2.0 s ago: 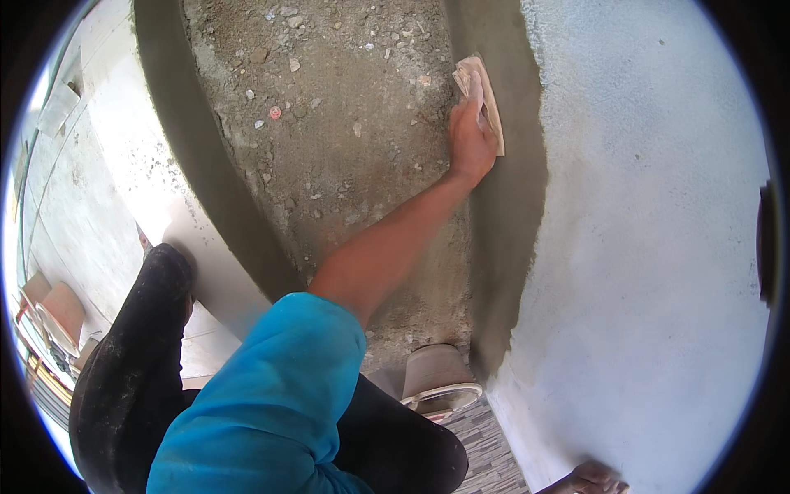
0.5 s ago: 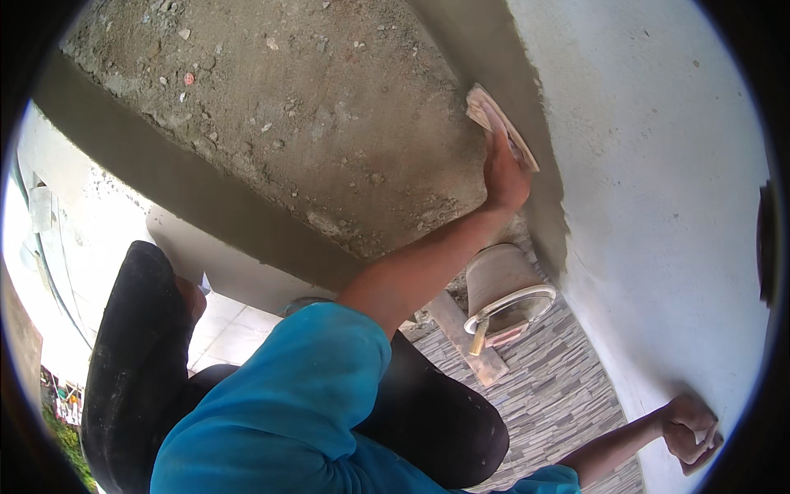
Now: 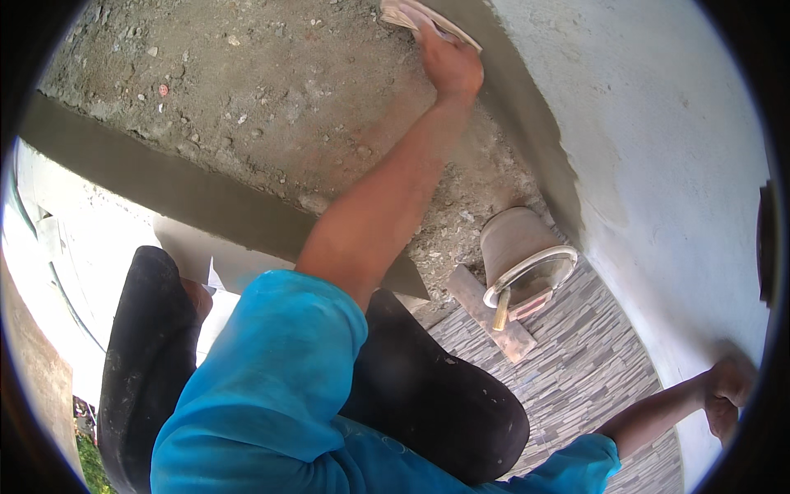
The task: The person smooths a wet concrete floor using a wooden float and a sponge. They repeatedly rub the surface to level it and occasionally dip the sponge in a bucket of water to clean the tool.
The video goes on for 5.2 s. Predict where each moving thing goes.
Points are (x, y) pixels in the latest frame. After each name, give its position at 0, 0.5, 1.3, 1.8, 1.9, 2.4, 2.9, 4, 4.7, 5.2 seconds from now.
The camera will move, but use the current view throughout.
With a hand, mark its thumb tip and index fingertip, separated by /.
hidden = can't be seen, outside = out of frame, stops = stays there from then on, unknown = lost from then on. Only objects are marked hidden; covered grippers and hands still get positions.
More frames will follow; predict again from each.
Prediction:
folded brown paper smoothing pad: (430, 20) (457, 157) (502, 146) (506, 119) (481, 89) (524, 124) (542, 151) (500, 161) (334, 247) (303, 239)
left hand: (456, 38)/(401, 7) (452, 157)/(444, 137) (208, 210)/(215, 196) (53, 326)/(44, 297) (64, 322)/(56, 287) (49, 331)/(39, 299) (52, 336)/(41, 300) (56, 339)/(44, 305) (75, 370)/(67, 347) (83, 373)/(76, 351)

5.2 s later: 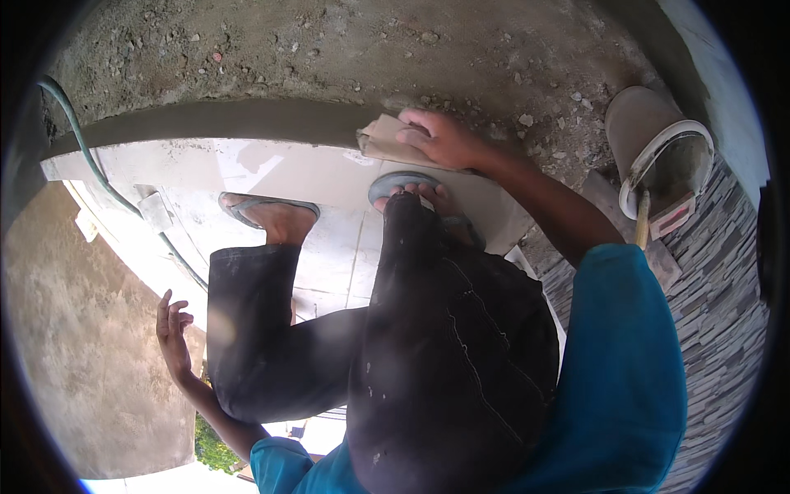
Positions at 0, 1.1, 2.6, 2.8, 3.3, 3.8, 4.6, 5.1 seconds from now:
folded brown paper smoothing pad: (390, 141) (369, 127) (428, 136) (353, 133) (461, 145) (464, 137) (515, 163) (260, 109)
left hand: (173, 305)/(170, 289) (168, 290)/(166, 274) (170, 301)/(167, 284) (170, 292)/(168, 276) (165, 286)/(165, 269) (163, 281)/(162, 263) (164, 282)/(164, 265) (180, 280)/(179, 265)
right hand: (400, 137)/(401, 128) (374, 123)/(381, 114) (420, 135)/(421, 126) (367, 134)/(371, 123) (462, 147)/(463, 138) (470, 143)/(469, 136) (507, 163)/(506, 157) (264, 110)/(275, 100)

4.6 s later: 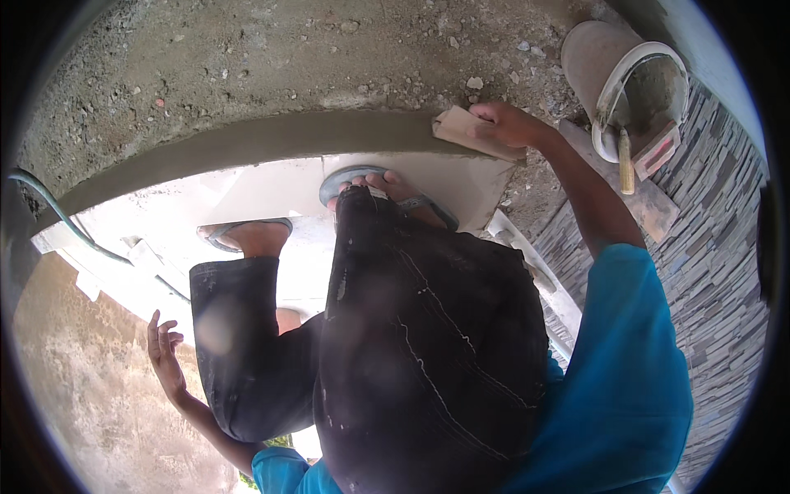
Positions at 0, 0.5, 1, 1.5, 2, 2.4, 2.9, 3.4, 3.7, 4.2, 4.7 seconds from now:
folded brown paper smoothing pad: (469, 131) (208, 143) (289, 128) (298, 102) (310, 104) (305, 101) (298, 123) (303, 119) (304, 118) (237, 143) (152, 155)
left hand: (160, 326)/(158, 309) (173, 320)/(171, 307) (267, 205)/(226, 183) (140, 268)/(152, 280) (147, 184)/(123, 184) (127, 254)/(130, 270) (101, 242)/(107, 254) (101, 213)/(90, 214) (103, 225)/(103, 237) stops
right hand: (459, 133)/(459, 127) (211, 143)/(221, 130) (280, 122)/(282, 115) (283, 93)/(282, 86) (300, 98)/(296, 92) (296, 96)/(291, 88) (295, 117)/(298, 112) (295, 115)/(298, 110) (296, 114)/(298, 109) (227, 139)/(235, 130) (137, 157)/(147, 141)

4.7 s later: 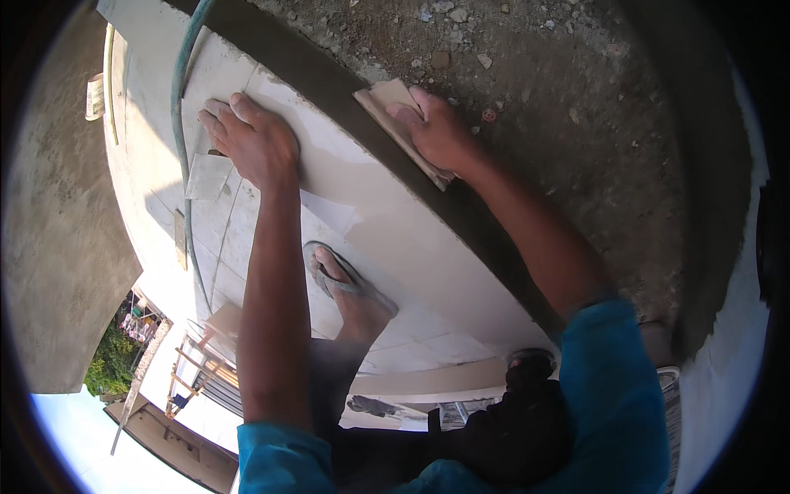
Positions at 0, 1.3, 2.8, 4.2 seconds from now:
folded brown paper smoothing pad: (397, 123) (315, 55) (361, 96) (412, 157)
right hand: (388, 104)/(398, 93) (314, 53)/(336, 54) (372, 88)/(382, 87) (424, 171)/(431, 167)

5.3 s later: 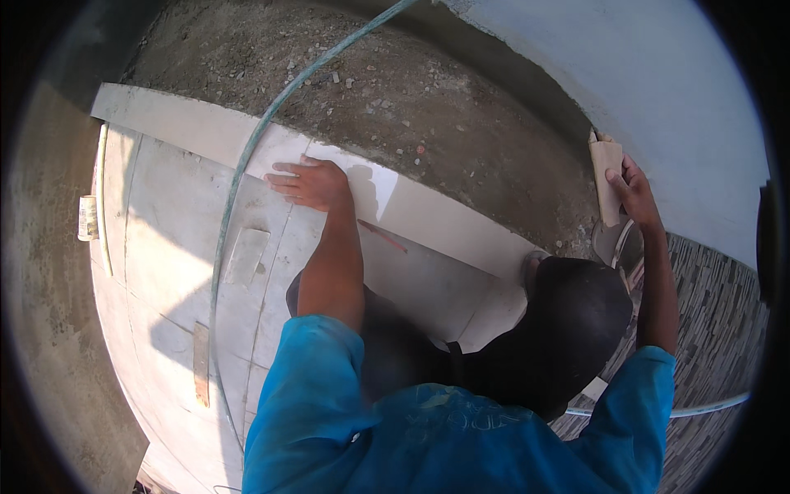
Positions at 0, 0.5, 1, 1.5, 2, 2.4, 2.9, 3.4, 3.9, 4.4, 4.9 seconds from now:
folded brown paper smoothing pad: (607, 177) (531, 211) (485, 225) (481, 227) (426, 196) (271, 136) (413, 157) (353, 106) (383, 121) (414, 140) (408, 136)
green garden hose: (257, 133) (257, 133) (257, 133) (257, 133) (257, 133) (257, 133) (257, 133) (268, 156) (337, 205) (361, 187) (361, 187)
right hand: (606, 171)/(602, 157) (536, 206)/(531, 201) (480, 219)/(476, 219) (470, 220)/(464, 220) (418, 191)/(412, 194) (278, 134)/(282, 135) (405, 150)/(400, 154) (355, 94)/(343, 90) (379, 108)/(380, 114) (413, 130)/(417, 124) (408, 125)/(403, 121)

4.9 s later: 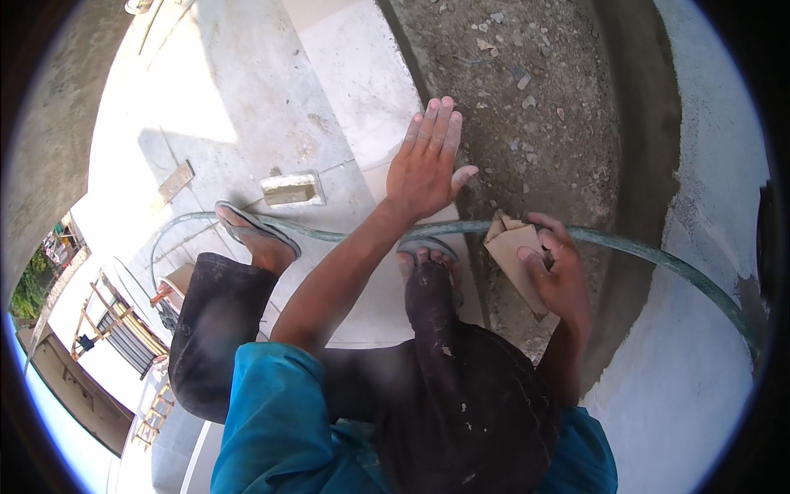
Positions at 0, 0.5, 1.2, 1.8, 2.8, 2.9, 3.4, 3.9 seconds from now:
folded brown paper smoothing pad: (516, 259) (516, 260) (516, 255) (523, 254) (546, 154) (550, 156) (537, 148) (465, 99)
left hand: (473, 169)/(452, 112) (266, 87)/(227, 99) (422, 147)/(387, 100) (417, 117)/(388, 68) (248, 50)/(217, 68) (268, 60)/(233, 67) (347, 20)/outside (367, 10)/outside
right hand: (527, 255)/(529, 238) (528, 254)/(531, 241) (526, 249)/(529, 238) (530, 246)/(528, 230) (563, 137)/(552, 119) (565, 141)/(557, 125) (552, 129)/(545, 115) (482, 89)/(485, 83)

